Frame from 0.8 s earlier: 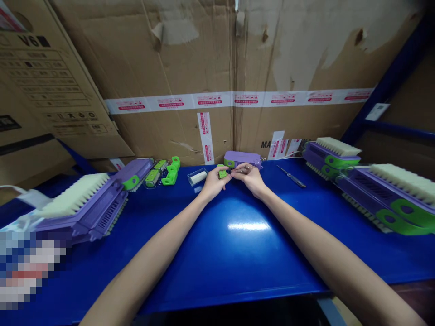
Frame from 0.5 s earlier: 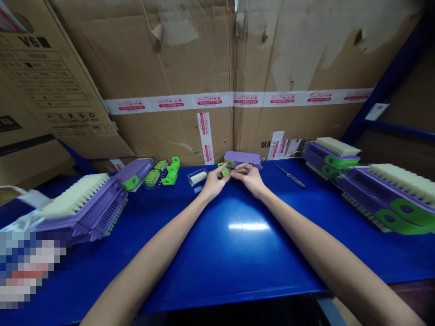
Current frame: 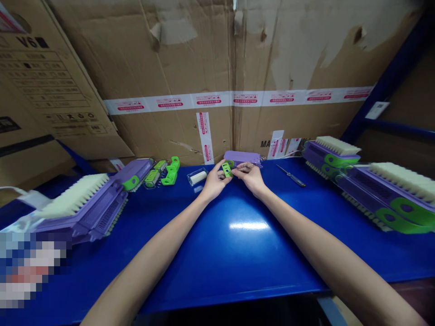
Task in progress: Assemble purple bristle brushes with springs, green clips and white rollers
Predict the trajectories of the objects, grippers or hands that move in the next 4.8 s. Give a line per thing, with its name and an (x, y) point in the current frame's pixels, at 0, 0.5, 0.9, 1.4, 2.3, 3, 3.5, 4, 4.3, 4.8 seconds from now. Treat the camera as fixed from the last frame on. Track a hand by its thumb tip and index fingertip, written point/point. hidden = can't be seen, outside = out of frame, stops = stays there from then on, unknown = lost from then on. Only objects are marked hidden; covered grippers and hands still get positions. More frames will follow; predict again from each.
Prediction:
green plastic clip: (226, 169) (226, 170) (226, 171) (226, 172) (226, 173) (227, 175) (228, 174) (229, 174) (228, 175) (230, 178)
metal coil spring: (242, 168) (240, 171) (241, 170) (242, 171) (242, 173) (241, 174) (240, 173) (240, 175) (239, 176) (243, 167)
left hand: (233, 178)/(226, 159) (230, 175)/(228, 160) (229, 174)/(229, 163) (228, 175)/(230, 165) (228, 177)/(231, 165) (229, 179)/(233, 166) stops
right hand: (230, 171)/(237, 169) (228, 175)/(232, 169) (228, 176)/(229, 168) (229, 175)/(230, 171) (229, 177)/(227, 172) (232, 178)/(226, 173) (231, 178)/(228, 176) (232, 178)/(230, 176) (232, 178)/(227, 175) (230, 178)/(230, 179)

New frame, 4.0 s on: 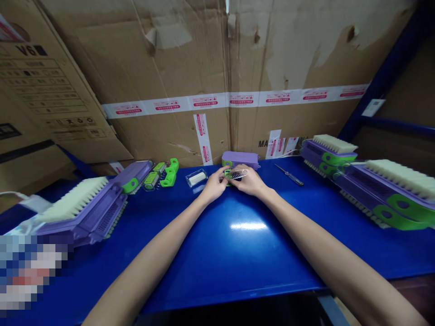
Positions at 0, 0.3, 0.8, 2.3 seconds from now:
green plastic clip: (227, 175) (227, 176) (228, 178) (219, 170)
metal coil spring: (238, 175) (237, 177) (241, 167) (229, 180)
left hand: (227, 180)/(232, 167) (228, 178)/(231, 167) (230, 180)/(232, 168) (220, 177)/(226, 179)
right hand: (230, 179)/(228, 177) (230, 179)/(225, 175) (228, 178)/(228, 179) (233, 187)/(228, 174)

